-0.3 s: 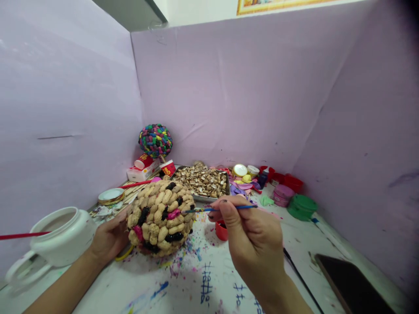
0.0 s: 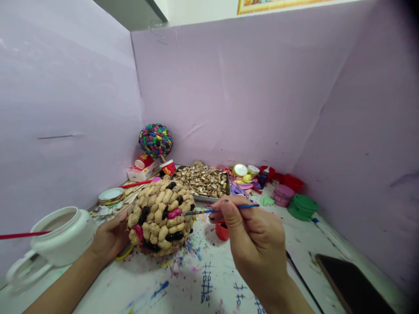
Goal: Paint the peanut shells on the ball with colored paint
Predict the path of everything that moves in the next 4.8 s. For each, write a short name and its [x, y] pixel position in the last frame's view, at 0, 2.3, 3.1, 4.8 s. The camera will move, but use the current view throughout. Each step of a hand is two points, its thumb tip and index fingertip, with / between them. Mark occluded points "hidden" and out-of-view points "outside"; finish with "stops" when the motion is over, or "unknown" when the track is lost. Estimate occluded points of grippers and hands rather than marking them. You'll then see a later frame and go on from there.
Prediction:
thin blue paintbrush: [219, 210] [281, 202] [243, 203] [219, 211]
right hand: [223, 203]/[211, 215] [275, 205]/[252, 184] [240, 191]/[244, 209] [223, 208]/[211, 211]

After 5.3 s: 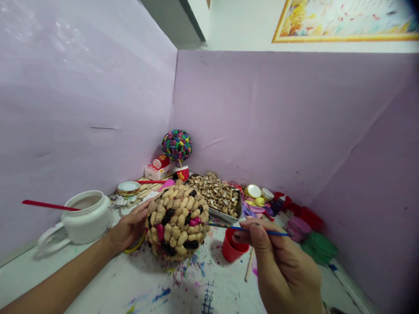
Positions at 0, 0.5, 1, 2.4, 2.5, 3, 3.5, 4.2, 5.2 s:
peanut-shell ball with pink and black patches: [177, 222] [178, 222] [177, 221] [201, 226] [202, 227] [193, 223] [174, 215] [176, 214] [180, 216]
left hand: [151, 209]/[161, 196] [150, 209]/[160, 196] [150, 209]/[160, 198] [183, 221]/[176, 188] [192, 218]/[184, 187] [181, 215]/[179, 191] [150, 206]/[162, 198] [151, 207]/[163, 201] [157, 206]/[167, 206]
right hand: [252, 227]/[241, 226] [253, 229]/[240, 228] [252, 233]/[238, 232] [243, 225]/[244, 239] [243, 225]/[244, 238] [243, 226]/[244, 241] [245, 225]/[248, 244] stops

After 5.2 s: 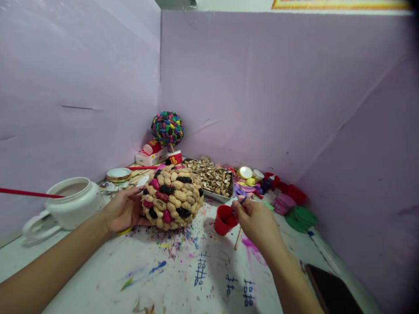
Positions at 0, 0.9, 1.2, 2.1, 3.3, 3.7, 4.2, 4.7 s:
thin blue paintbrush: [237, 208] [238, 202] [233, 204] [233, 203] [233, 205] [243, 203] [236, 209] [249, 205]
right hand: [234, 202]/[238, 219] [243, 201]/[231, 199] [233, 203]/[222, 199] [236, 202]/[226, 202] [237, 204]/[226, 204] [246, 199]/[235, 200] [235, 200]/[243, 218] [259, 199]/[245, 202]

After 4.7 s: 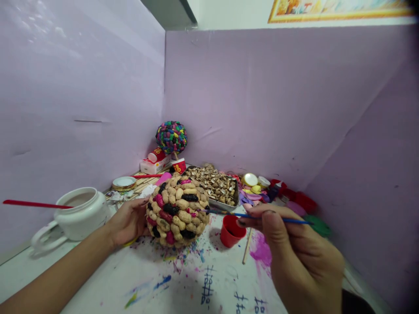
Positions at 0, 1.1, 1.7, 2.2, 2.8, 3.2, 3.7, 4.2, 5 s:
thin blue paintbrush: [257, 217] [241, 219] [240, 218] [240, 218] [242, 219] stops
right hand: [267, 211]/[252, 214] [243, 218]/[231, 216] [243, 218]/[230, 217] [244, 215]/[233, 217] [245, 218]/[232, 219] [248, 218]/[236, 221] [247, 218]/[235, 219] [247, 219]/[236, 221] [246, 220]/[233, 219]

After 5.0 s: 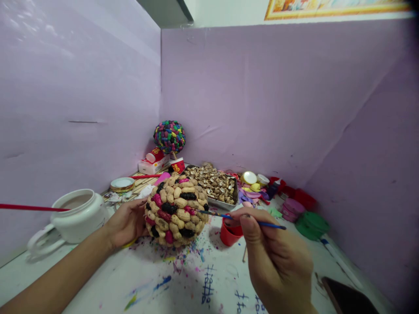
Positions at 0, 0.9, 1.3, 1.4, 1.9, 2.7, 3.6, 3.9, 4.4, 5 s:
thin blue paintbrush: [241, 220] [241, 220] [238, 218] [242, 220] [258, 214] [265, 208] [243, 217] [245, 216] [243, 215] [241, 214]
right hand: [244, 219]/[231, 218] [244, 218]/[230, 219] [243, 218]/[230, 219] [247, 217]/[234, 222] [263, 207]/[251, 213] [269, 199]/[258, 209] [250, 212]/[238, 220] [248, 212]/[236, 219] stops

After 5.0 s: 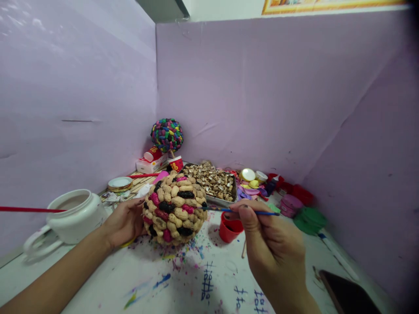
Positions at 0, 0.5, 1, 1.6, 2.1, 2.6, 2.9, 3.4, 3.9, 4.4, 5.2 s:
thin blue paintbrush: [239, 211] [239, 212] [240, 213] [241, 213] [243, 211] [238, 211] [239, 212] [244, 210] [238, 211] [241, 211] [245, 221]
right hand: [243, 208]/[231, 213] [244, 209]/[231, 216] [244, 208]/[233, 216] [245, 209]/[234, 216] [247, 207]/[234, 215] [245, 206]/[234, 218] [244, 206]/[233, 215] [249, 206]/[236, 215] [246, 207]/[233, 214] [247, 207]/[234, 212] [246, 219]/[231, 220]

